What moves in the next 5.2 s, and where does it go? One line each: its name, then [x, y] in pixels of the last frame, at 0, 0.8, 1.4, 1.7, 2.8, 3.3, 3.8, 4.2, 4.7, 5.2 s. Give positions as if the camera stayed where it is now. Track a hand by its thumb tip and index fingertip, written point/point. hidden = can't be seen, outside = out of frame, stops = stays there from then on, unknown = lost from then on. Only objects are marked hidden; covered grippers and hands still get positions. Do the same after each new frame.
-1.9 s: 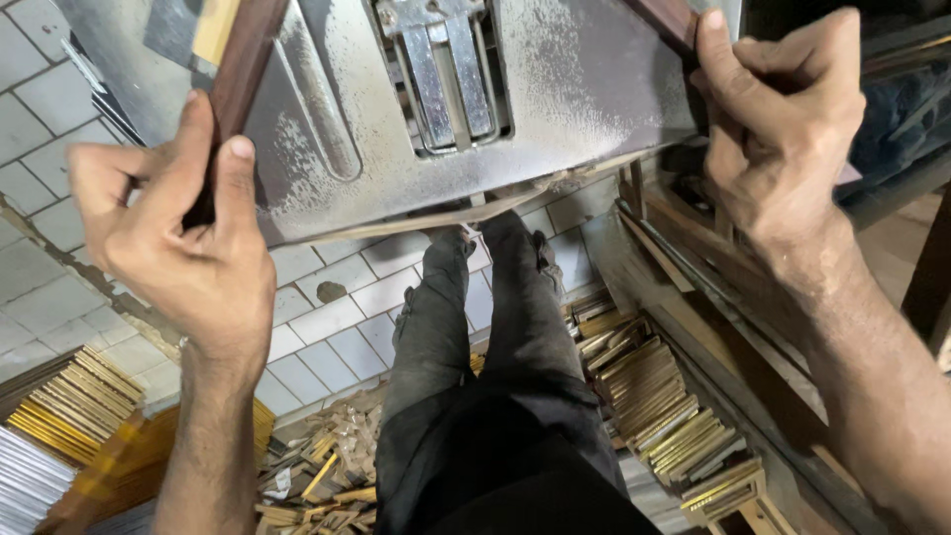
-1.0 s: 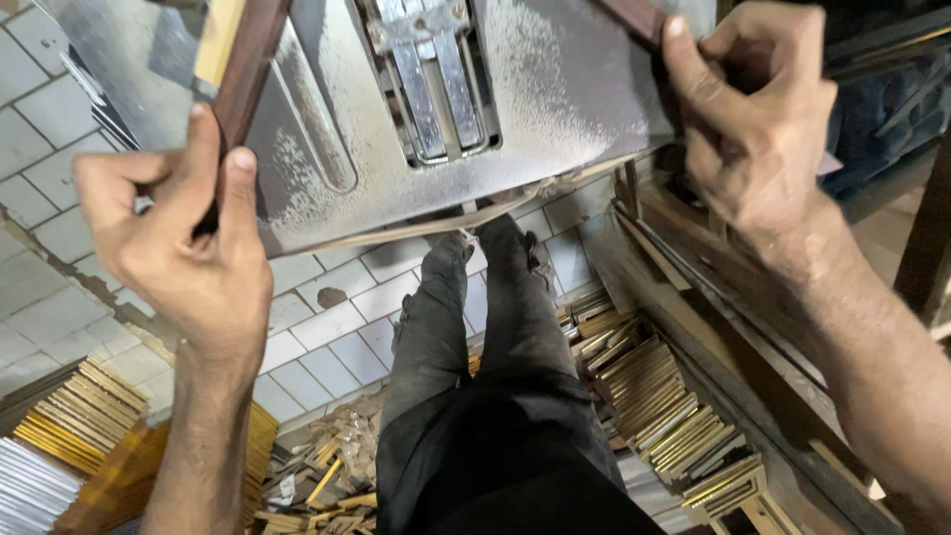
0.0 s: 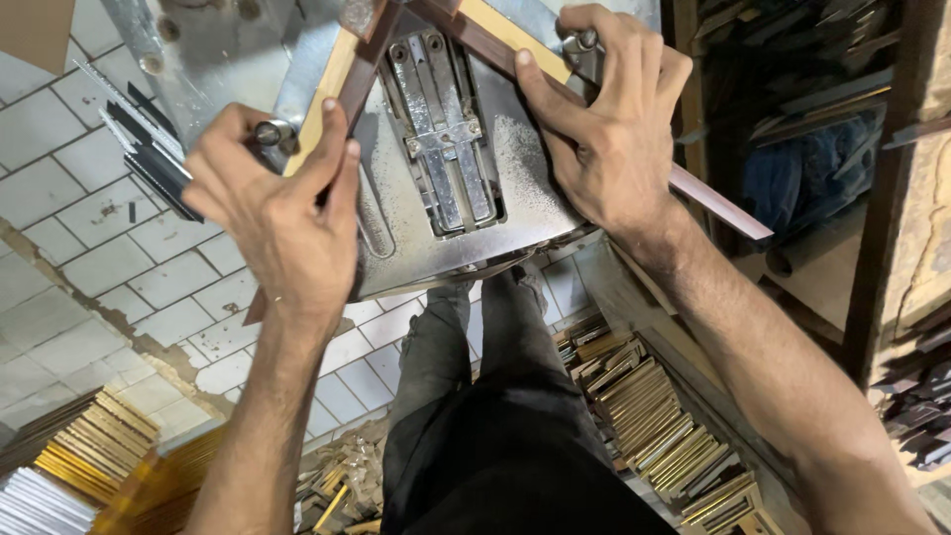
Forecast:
short brown frame molding strip: [327, 163] [336, 172] [326, 171] [367, 315] [279, 317] outside outside [352, 462] [351, 451] [360, 472]
long brown frame molding strip: [572, 104] [562, 124] [586, 121] [633, 213] [476, 310] [266, 292] [175, 266] [299, 230] [275, 203] [271, 224]
L-shaped brown half frame: hidden hidden hidden hidden hidden hidden hidden [858, 212] [656, 135] [647, 132]
left hand: [355, 153]/[339, 121] [355, 172]/[352, 140] [362, 143]/[330, 105] [379, 320]/[348, 301] [362, 255]/[323, 200] [144, 457]/[104, 415] [134, 445]/[99, 407] [262, 348]/[255, 307] [253, 325]/[241, 275] [265, 319]/[250, 282]
right hand: [544, 106]/[522, 69] [553, 129]/[520, 88] [644, 187]/[670, 122] [718, 299]/[755, 280] unknown

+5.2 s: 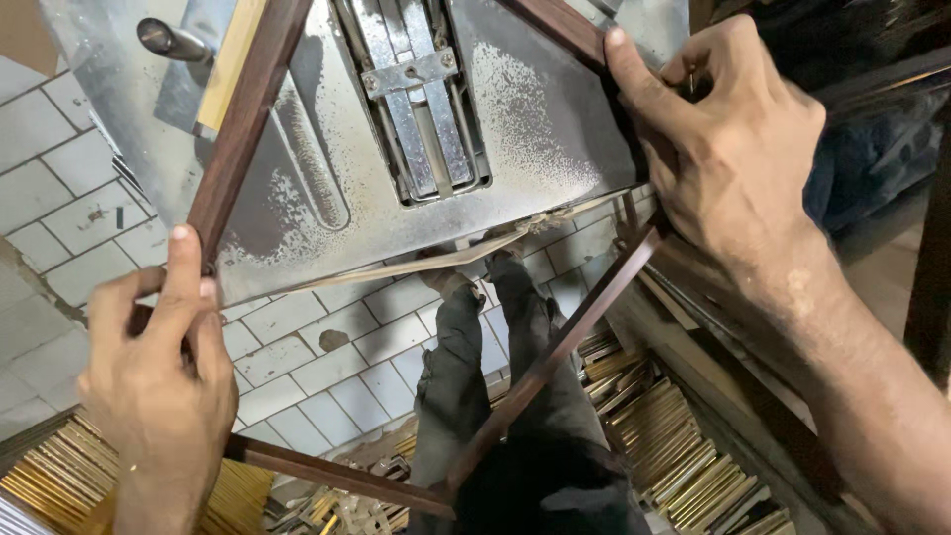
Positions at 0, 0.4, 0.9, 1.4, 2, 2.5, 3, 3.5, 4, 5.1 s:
short brown frame molding strip: [312, 468] [287, 453] [144, 380] [271, 409] [276, 418] [279, 431] [278, 444] [277, 442] [301, 465] [295, 464]
long brown frame molding strip: [220, 186] [193, 262] [190, 247] [195, 245] [195, 243] [201, 231] [204, 225] [206, 225] [222, 204] [226, 209]
L-shaped brown half frame: [632, 74] [587, 53] [578, 58] [573, 49] [568, 44] [560, 32] [555, 29] [558, 27] [542, 8] [536, 19]
left hand: [213, 292]/[191, 247] [289, 128]/[249, 50] [304, 109]/[261, 43] [306, 107]/[270, 53] [310, 85]/[271, 29] [310, 77]/[273, 26] [317, 48]/outside [318, 55]/[281, 3] [340, 13]/outside [345, 22]/outside
right hand: [633, 111]/[616, 45] [600, 82]/[567, 16] [556, 67]/outside [534, 67]/outside [547, 59]/[532, 1] [527, 50]/outside [516, 28]/outside [503, 18]/outside [491, 1]/outside [490, 18]/outside

